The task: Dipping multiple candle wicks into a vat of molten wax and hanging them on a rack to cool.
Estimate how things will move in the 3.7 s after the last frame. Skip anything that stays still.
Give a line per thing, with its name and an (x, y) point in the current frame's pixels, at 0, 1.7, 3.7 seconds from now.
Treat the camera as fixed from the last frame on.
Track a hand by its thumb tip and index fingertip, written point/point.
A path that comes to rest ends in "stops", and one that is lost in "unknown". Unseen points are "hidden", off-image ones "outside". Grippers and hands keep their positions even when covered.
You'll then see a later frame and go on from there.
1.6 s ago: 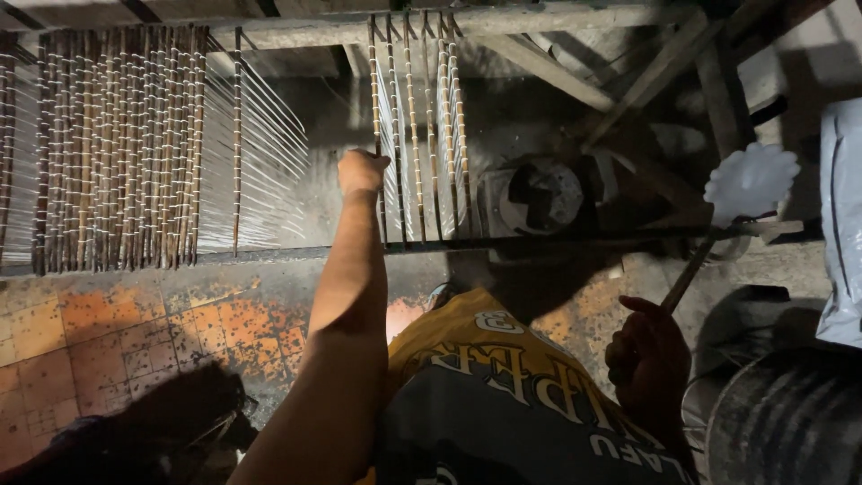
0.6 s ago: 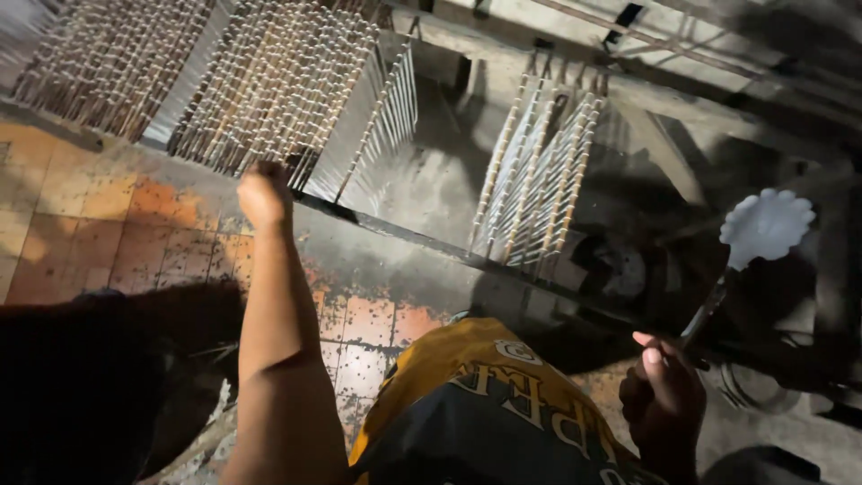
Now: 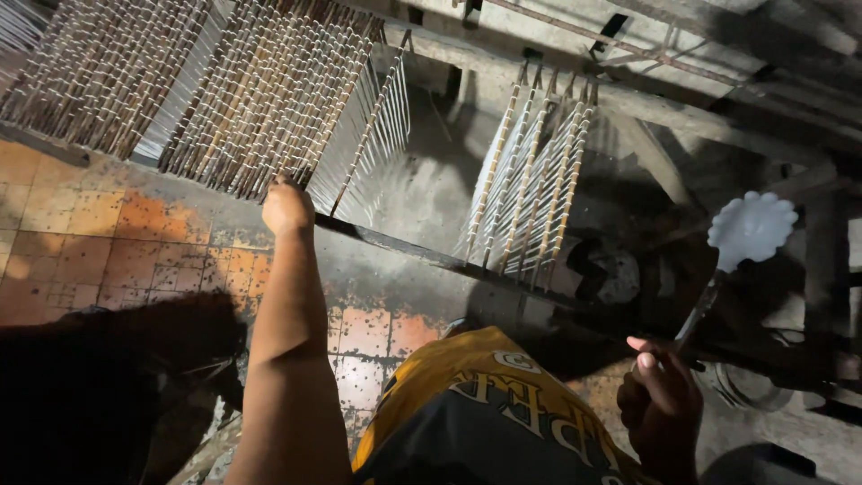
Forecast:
wax-coated scalloped ladle: (723, 272) (736, 246) outside
wooden rod with candle wicks: (333, 108) (170, 212) outside
left hand: (286, 188)/(289, 188) (2, 356)/outside unknown
right hand: (642, 368)/(638, 356) (690, 332)/(659, 313) outside

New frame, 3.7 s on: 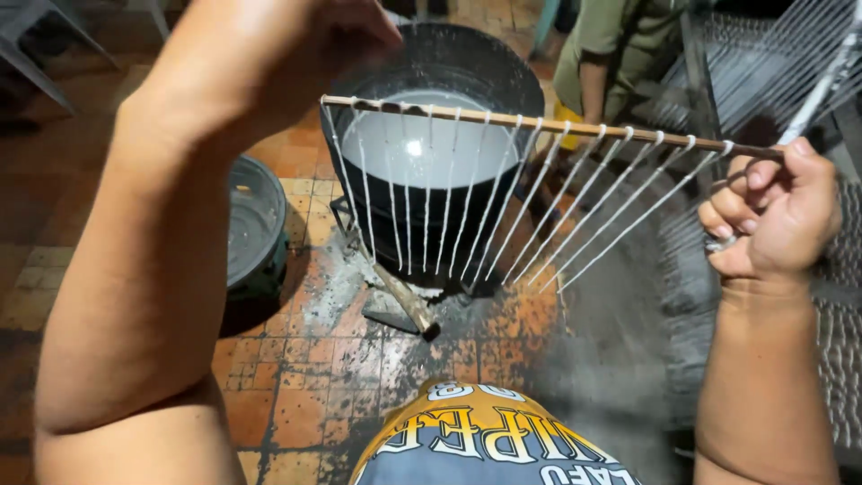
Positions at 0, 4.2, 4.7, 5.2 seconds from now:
wax-coated scalloped ladle: (808, 110) (457, 197) (399, 160) (515, 145)
right hand: (798, 144)/(762, 182) (490, 186)/(482, 192) (429, 177)/(420, 172) (563, 158)/(543, 158)

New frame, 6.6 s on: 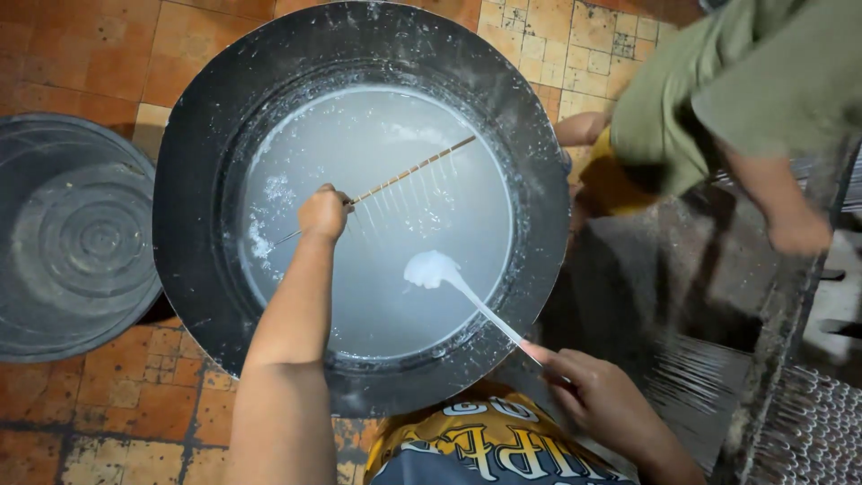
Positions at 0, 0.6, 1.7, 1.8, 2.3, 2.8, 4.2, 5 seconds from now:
wax-coated scalloped ladle: (478, 304) (481, 301) (490, 294) (491, 295) (505, 309) (541, 309) (572, 269) (583, 261)
wooden rod with candle wicks: (370, 194) (371, 196) (377, 200) (377, 200) (336, 144) (195, 38) (376, 201) (374, 204)
left hand: (351, 207)/(349, 205) (352, 209)/(350, 208) (356, 215)/(354, 215) (355, 216)/(355, 215) (304, 158)/(294, 157) (179, 53)/(161, 49) (354, 214)/(353, 214) (353, 216)/(351, 217)
right hand: (555, 386)/(522, 343) (550, 380)/(525, 338) (554, 374)/(531, 333) (556, 376)/(528, 333) (558, 403)/(547, 363) (548, 428)/(560, 388) (567, 375)/(559, 354) (575, 364)/(569, 346)

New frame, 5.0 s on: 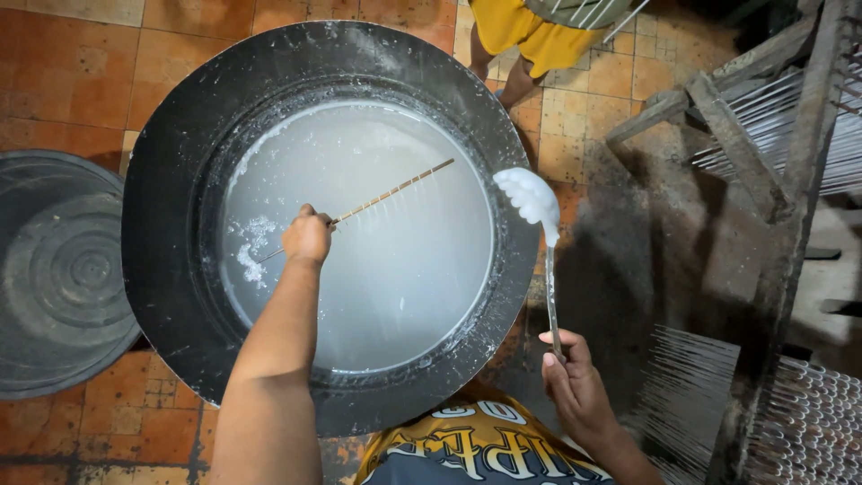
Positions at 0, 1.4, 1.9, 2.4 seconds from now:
wax-coated scalloped ladle: (550, 256) outside outside hidden
wooden rod with candle wicks: (353, 213) (149, 127) outside outside
left hand: (333, 227)/(332, 227) outside outside unknown
right hand: (547, 358)/(541, 340) (853, 364)/(737, 296) outside/(846, 447) outside

